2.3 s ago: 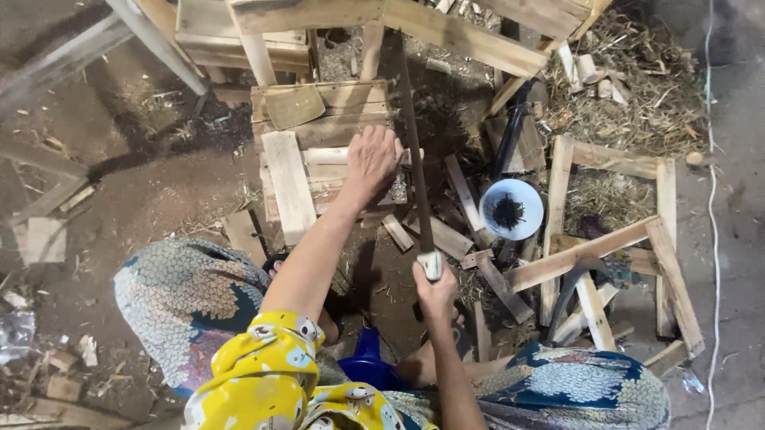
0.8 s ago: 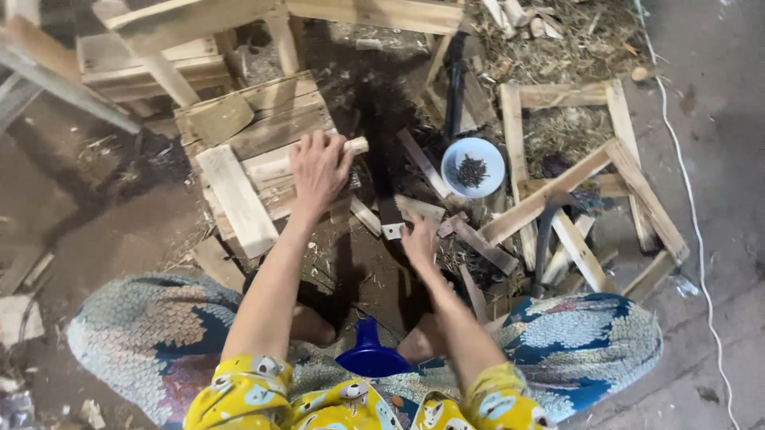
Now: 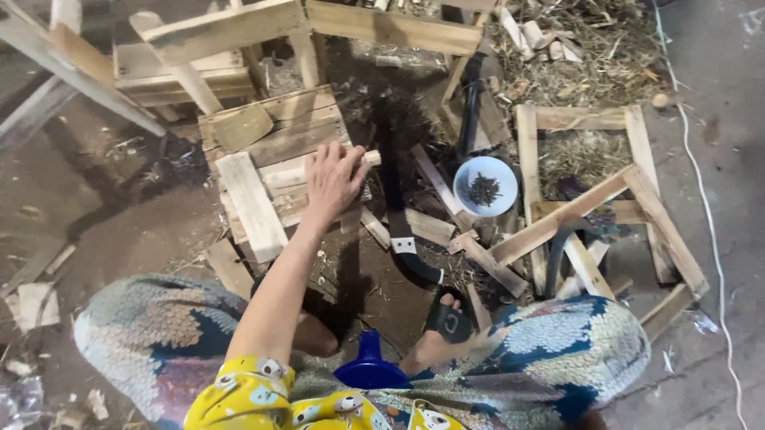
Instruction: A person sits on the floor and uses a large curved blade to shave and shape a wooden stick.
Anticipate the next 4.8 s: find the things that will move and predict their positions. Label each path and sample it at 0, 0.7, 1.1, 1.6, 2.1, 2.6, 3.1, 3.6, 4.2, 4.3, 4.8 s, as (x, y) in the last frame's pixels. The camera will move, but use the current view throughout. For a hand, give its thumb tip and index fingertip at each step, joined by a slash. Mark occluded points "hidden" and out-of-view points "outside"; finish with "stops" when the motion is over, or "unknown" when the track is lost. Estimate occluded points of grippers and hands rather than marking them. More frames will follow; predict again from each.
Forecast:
round wooden stick: (322, 168) (319, 167) (322, 167) (322, 177) (323, 180) (326, 180) (322, 185) (325, 181) (328, 180) (329, 176) (326, 165)
curved billhook with long wooden handle: (552, 272) (639, 295) (567, 293) (397, 258) (392, 260) (395, 263) (390, 264) (395, 264) (398, 265) (401, 266) (403, 261)
left hand: (365, 164)/(360, 154) (358, 171)/(350, 154) (355, 166)/(348, 151) (354, 161)/(341, 158) (353, 158)/(338, 162) (339, 157)/(326, 166) (323, 166)/(316, 178) (325, 157)/(316, 169) (337, 188)/(331, 173) (338, 184)/(330, 169) (336, 177)/(328, 160)
right hand: (587, 290)/(596, 267) (621, 319)/(620, 316) (573, 280)/(559, 249) (384, 206)/(381, 216) (377, 208)/(380, 218) (377, 209)/(380, 219) (375, 215)/(377, 227) (378, 214)/(381, 225) (381, 216)/(381, 224) (383, 215)/(383, 225) (382, 207)/(383, 215)

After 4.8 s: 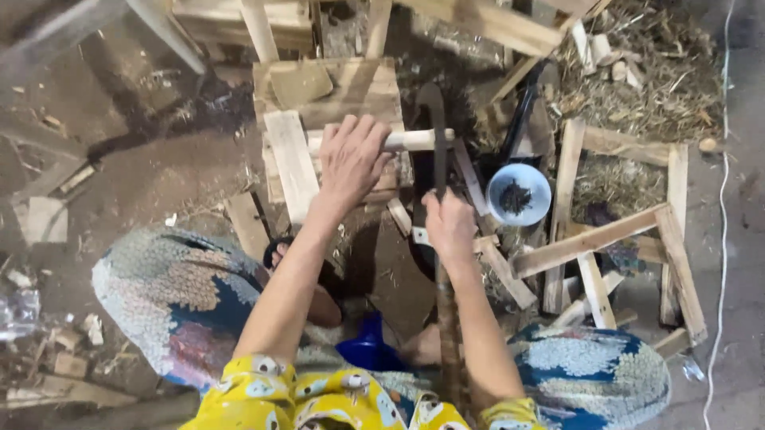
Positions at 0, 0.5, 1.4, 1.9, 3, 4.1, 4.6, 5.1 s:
left hand: (388, 155)/(385, 136) (393, 161)/(388, 138) (388, 161)/(380, 151) (385, 158)/(383, 141) (385, 162)/(385, 147) (390, 164)/(391, 141) (390, 158)/(388, 139) (385, 165)/(387, 125)
right hand: (428, 197)/(426, 205) (424, 197)/(421, 204) (423, 205)/(420, 211) (422, 208)/(418, 211) (423, 210)/(413, 213) (426, 209)/(415, 217) (430, 214)/(418, 216) (424, 209)/(415, 212)

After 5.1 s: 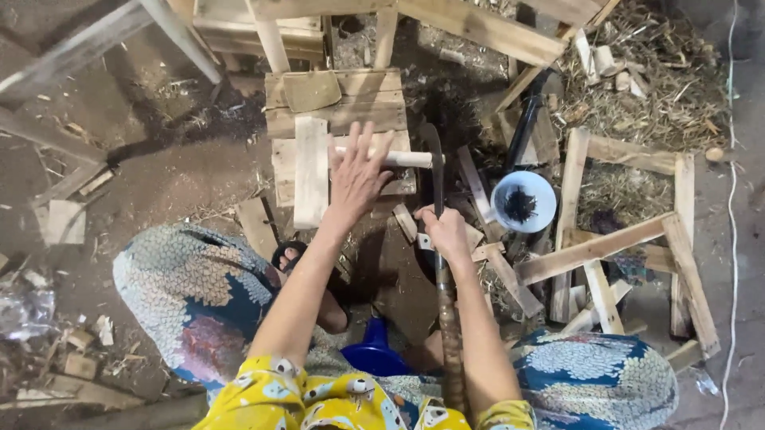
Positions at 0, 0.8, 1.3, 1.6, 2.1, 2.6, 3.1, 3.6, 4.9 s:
curved billhook with long wooden handle: (442, 263) (443, 267) (444, 266) (445, 264) (465, 262) (450, 264) (446, 263) (441, 261) (440, 259)
short flat pale wooden plank: (311, 172) (319, 177) (307, 162) stops
left hand: (388, 173)/(389, 134) (330, 163)/(316, 120) (359, 133)/(348, 79) (395, 168)/(397, 158) (394, 173)/(395, 160) stops
right hand: (427, 216)/(418, 219) (429, 221)/(421, 222) (430, 218)/(423, 220) (430, 217)/(423, 220) (438, 203)/(443, 212) (430, 213)/(425, 217) (430, 213)/(421, 220) (422, 205)/(416, 219) (423, 205)/(416, 218)

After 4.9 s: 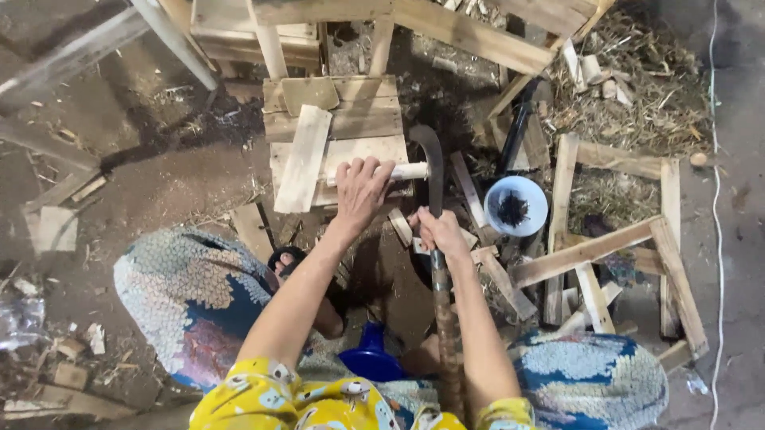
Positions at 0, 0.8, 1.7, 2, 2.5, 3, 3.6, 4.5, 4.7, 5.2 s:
left hand: (391, 181)/(390, 168) (393, 181)/(393, 167) (394, 182)/(394, 168) (395, 182)/(396, 165) (391, 185)/(394, 168) (388, 214)/(403, 162) (381, 227)/(375, 227) (379, 163)/(381, 165) (387, 159)/(376, 168) (385, 159)/(375, 166)
right hand: (421, 210)/(414, 222) (422, 212)/(415, 222) (419, 212)/(413, 223) (422, 213)/(413, 224) (420, 217)/(415, 227) (420, 220)/(414, 228) (420, 220)/(413, 227) (433, 210)/(430, 227) (432, 212)/(425, 220) (431, 207)/(423, 218)

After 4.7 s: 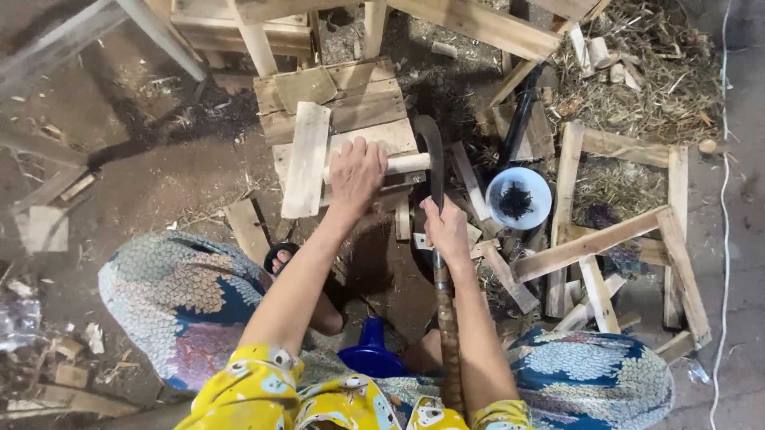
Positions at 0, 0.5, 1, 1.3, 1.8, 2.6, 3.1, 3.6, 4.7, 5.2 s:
curved billhook with long wooden handle: (440, 258) (439, 256) (440, 257) (449, 255) (445, 253) (437, 258) (459, 252) (440, 253) (439, 253) (459, 253)
left hand: (381, 148)/(370, 157) (379, 148)/(369, 155) (379, 144)/(370, 152) (380, 144)/(371, 153) (380, 144)/(370, 152) (382, 144)/(371, 152) (380, 142)/(371, 152) (381, 147)/(370, 152) (391, 168)/(382, 154) (392, 170)/(383, 157)
right hand: (428, 203)/(421, 211) (427, 198)/(419, 209) (431, 213)/(435, 206) (426, 203)/(425, 209) (430, 204)/(420, 212) (417, 207)/(414, 221) (444, 195)/(431, 206) (427, 195)/(419, 203) (425, 200)/(414, 204) (450, 196)/(444, 183)

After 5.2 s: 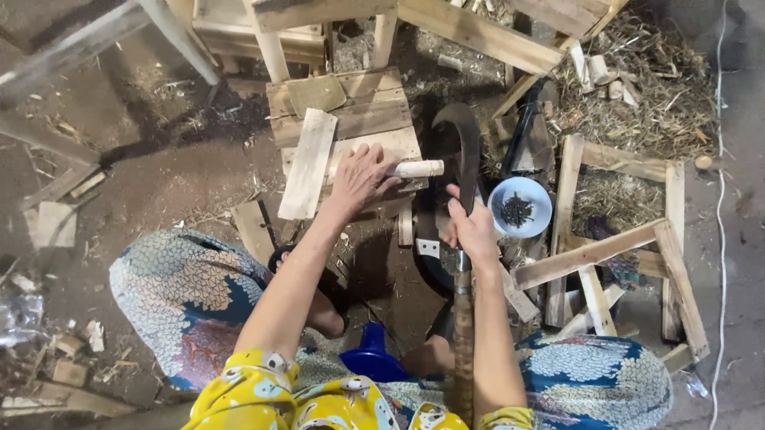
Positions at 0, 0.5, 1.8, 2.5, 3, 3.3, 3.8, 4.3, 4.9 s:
round wooden stick: (387, 170) (414, 163) (412, 175) (419, 172) (428, 180) (413, 171) (419, 175) stops
curved billhook with long wooden handle: (463, 260) (487, 262) (447, 262) (451, 257) (468, 267) (449, 261) (456, 264) (460, 260) (467, 258)
left hand: (397, 178)/(388, 165) (420, 181)/(428, 143) (412, 182)/(420, 152) (416, 187)/(424, 154) (429, 186)/(435, 153) (422, 181)/(417, 144) (429, 184)/(428, 163) (427, 178)/(431, 157) (423, 201)/(438, 176)
right hand: (454, 204)/(448, 192) (516, 205)/(488, 165) (461, 197)/(416, 193) (460, 202)/(439, 169) (484, 223)/(451, 179) (459, 200)/(441, 167) (436, 220)/(437, 183) (444, 222)/(435, 206) (459, 223)/(461, 165)

